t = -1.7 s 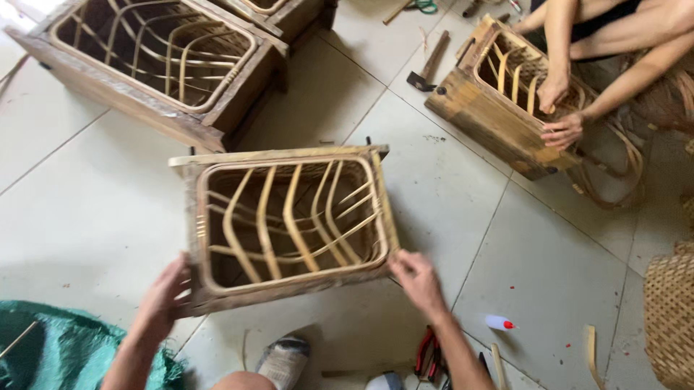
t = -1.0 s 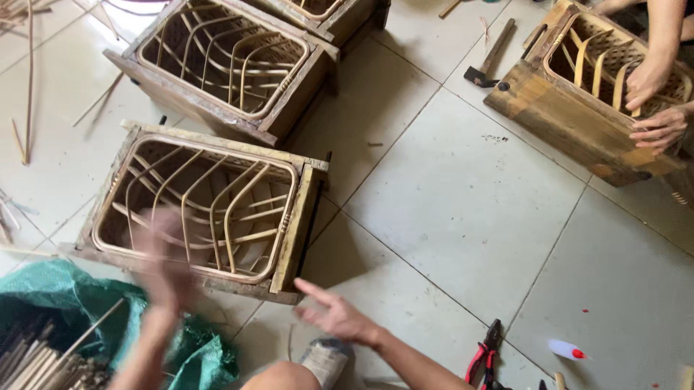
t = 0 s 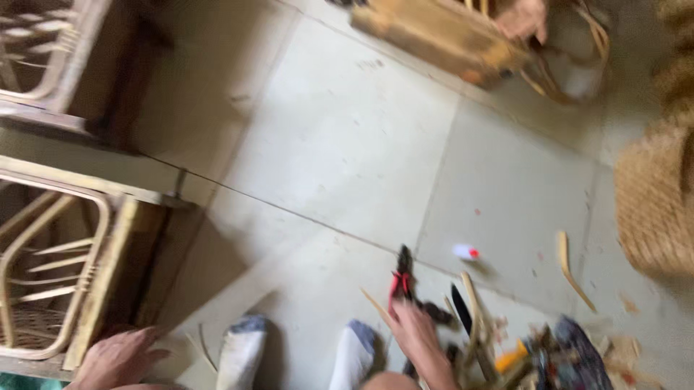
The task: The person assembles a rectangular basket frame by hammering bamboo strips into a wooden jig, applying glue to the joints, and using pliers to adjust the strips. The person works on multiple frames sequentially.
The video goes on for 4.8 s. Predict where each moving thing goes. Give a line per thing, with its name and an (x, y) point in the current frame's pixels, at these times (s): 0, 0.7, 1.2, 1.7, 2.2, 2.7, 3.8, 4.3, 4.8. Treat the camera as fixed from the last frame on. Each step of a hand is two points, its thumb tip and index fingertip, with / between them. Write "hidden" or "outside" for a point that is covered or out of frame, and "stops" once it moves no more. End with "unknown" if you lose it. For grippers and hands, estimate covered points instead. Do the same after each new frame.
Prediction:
wooden jig with basket frame (pale yellow rails): (63, 271) (41, 250) (80, 209) (101, 238) stops
left hand: (165, 347)/(159, 332) (170, 222)/(183, 195) (111, 235)/(110, 210) (265, 305)/(271, 281) (263, 213)/(266, 191) (161, 3)/outside outside outside (205, 41)/(184, 26)
right hand: (384, 312)/(391, 309) (366, 319)/(371, 291) (354, 319)/(361, 294) (297, 289)/(308, 258) (326, 215)/(336, 190) (323, 139)/(338, 121) (329, 140)/(341, 123) stops

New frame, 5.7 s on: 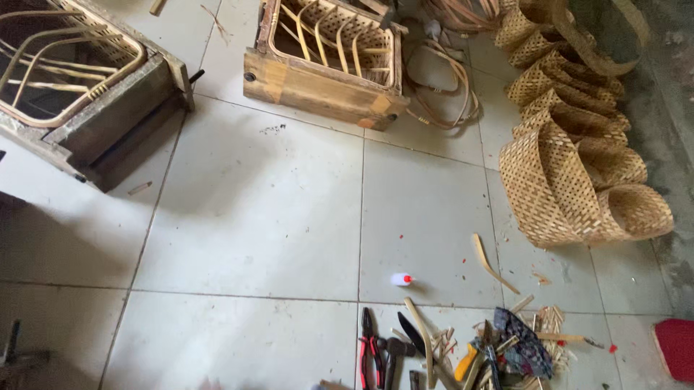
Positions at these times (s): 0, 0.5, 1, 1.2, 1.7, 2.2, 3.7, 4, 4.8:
wooden jig with basket frame (orange-patched side): (327, 60) (327, 60) (309, 125) (294, 133) (252, 214) (259, 226) (277, 244) (279, 242) (277, 238)
dark metal hammer: (395, 354) (395, 354) (395, 354) (395, 354) (395, 354) (395, 354) (398, 341) (419, 338) (161, 374)
left hand: (227, 369)/(224, 339) outside/(241, 386) outside/(237, 386) outside/(235, 384) (245, 291)/(203, 253) (216, 305)/(205, 268) (229, 360)/(229, 330) (225, 358)/(214, 326) (206, 327)/(203, 310)
right hand: (290, 354)/(290, 343) outside (343, 200)/(366, 186) (335, 215)/(345, 219) (310, 304)/(311, 311) (353, 300)/(357, 292) (410, 344)/(408, 342) (430, 347)/(427, 345) (301, 353)/(286, 328)

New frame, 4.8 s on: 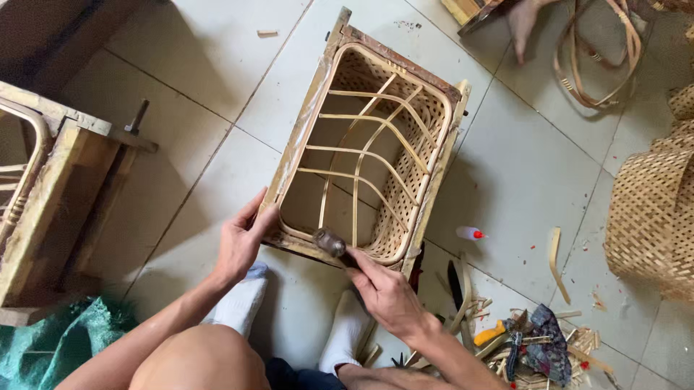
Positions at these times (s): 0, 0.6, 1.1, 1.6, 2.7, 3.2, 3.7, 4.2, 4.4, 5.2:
dark metal hammer: (336, 248) (283, 165) (309, 120) (351, 55) (366, 32) (373, 19) (355, 39) (449, 41) (421, 29) (481, 91)
left hand: (269, 207)/(266, 190) (245, 195)/(270, 192) (279, 204)/(272, 188) (294, 175)/(289, 159) (302, 153)/(298, 137) (303, 151)/(297, 137) (300, 147)/(296, 132) (306, 266)/(316, 232) (310, 264)/(316, 230) (292, 265)/(297, 233)
right hand: (353, 273)/(346, 243) (315, 205)/(311, 182) (334, 161)/(330, 142) (356, 112)/(351, 93) (369, 79)/(362, 74) (374, 64)/(368, 71) (353, 87)/(347, 76) (431, 86)/(423, 80) (410, 72)/(401, 75) (475, 116)/(463, 121)

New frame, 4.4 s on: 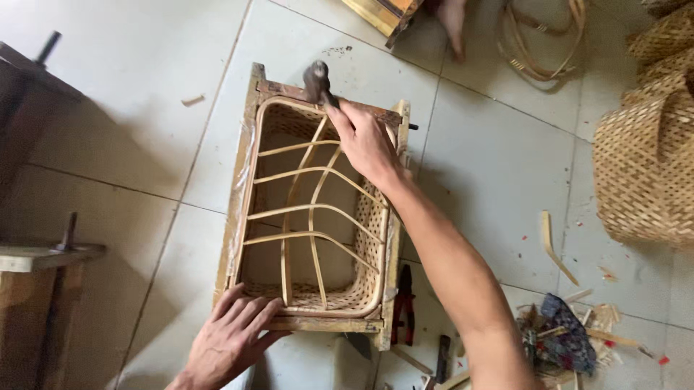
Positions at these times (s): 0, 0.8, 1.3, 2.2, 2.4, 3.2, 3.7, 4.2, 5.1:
wooden jig with basket frame (orange-patched side): (317, 208) (306, 204) (300, 206) (303, 197) (308, 200) (312, 204) (298, 210) (295, 221) (298, 215)
dark metal hammer: (320, 85) (404, 120) (408, 161) (371, 328) (329, 329) (400, 389) (400, 383) (409, 385) (409, 385)
small glue bottle with red cap: (439, 260) (439, 260) (439, 260) (439, 260) (439, 260) (439, 260) (439, 260) (446, 259) (456, 237)
left hand: (280, 332)/(277, 296) (266, 332)/(264, 298) (254, 339)/(260, 296) (224, 298)/(217, 265) (228, 297)/(222, 265) (214, 172)/(221, 170) (276, 120)/(274, 89) (300, 134)/(271, 111) (206, 169)/(167, 190)
right hand: (336, 113)/(330, 114) (415, 139)/(407, 142) (418, 190)/(410, 175) (390, 356)/(390, 329) (351, 352)/(346, 319) (368, 388)/(372, 376) (386, 376)/(393, 361) (423, 270)/(431, 255) (439, 225)/(457, 213)

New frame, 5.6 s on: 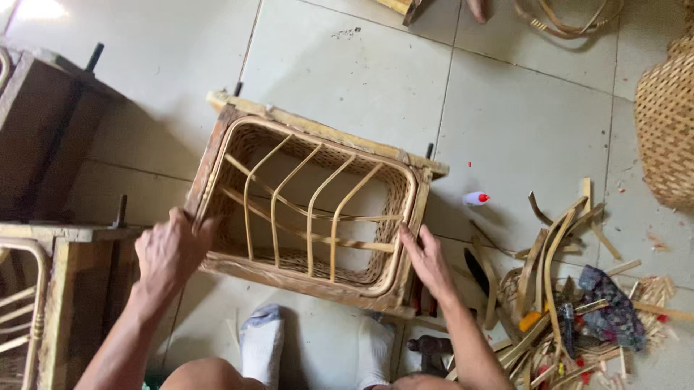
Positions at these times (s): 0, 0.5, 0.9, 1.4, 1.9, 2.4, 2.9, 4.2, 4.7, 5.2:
wooden jig with basket frame (orange-patched side): (312, 206) (324, 229) (316, 233) (323, 223) (317, 225) (318, 228) (321, 247) (322, 233) (312, 234) (304, 225)
dark metal hammer: (432, 351) (432, 351) (428, 354) (466, 261) (248, 152) (252, 151) (259, 161) (371, 147) (532, 247) (454, 332)
left hand: (212, 221)/(185, 235) (223, 294)/(212, 288) (198, 250)/(185, 230) (240, 196)/(220, 187) (238, 199)/(216, 184) (238, 202)/(215, 184) (240, 208)/(216, 192) (267, 166)/(260, 154) (250, 177)/(243, 149) (243, 169)/(236, 145)
right hand: (402, 232)/(408, 223) (438, 329)/(434, 328) (464, 334)/(458, 327) (478, 281)/(467, 262) (290, 174)/(288, 165) (287, 165)/(286, 162) (285, 172)/(286, 167) (380, 168)/(374, 165) (515, 271)/(520, 255) (445, 357)/(455, 350)

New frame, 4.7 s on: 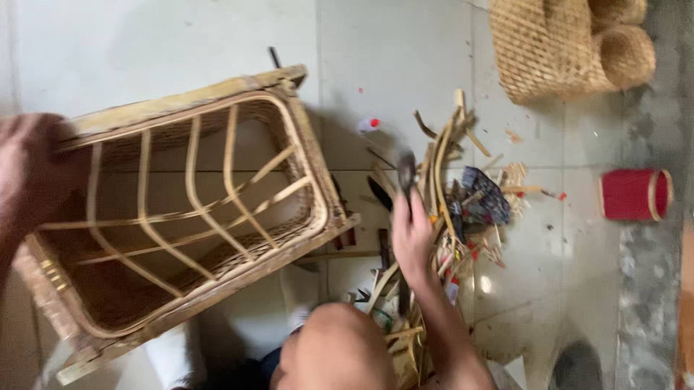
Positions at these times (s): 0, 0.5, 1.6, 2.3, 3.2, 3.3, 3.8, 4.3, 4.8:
wooden jig with basket frame (orange-patched side): (184, 217) (169, 209) (191, 208) (181, 215) (183, 221) (185, 222) (197, 221) (175, 221) (189, 223)
dark metal hammer: (407, 175) (366, 268) (355, 289) stops
red-handled pliers: (342, 217) (342, 217) (223, 216) (81, 216) (85, 228) (114, 227) (139, 202) (142, 209) (117, 296)
left hand: (73, 165)/(44, 129) (52, 156)/(31, 125) (40, 182)/(53, 148) (49, 182)/(57, 158) (52, 192)/(46, 153) (78, 200)/(45, 139) (97, 166)/(97, 138) (83, 165)/(62, 120) (75, 328)/(56, 299)
right hand: (399, 201)/(403, 185) (362, 292)/(370, 283) (253, 245)/(235, 214) (106, 234)/(112, 225) (124, 248)/(125, 248) (143, 247)/(143, 245) (165, 227)/(164, 227) (161, 236)/(163, 237) (188, 307)/(200, 293)

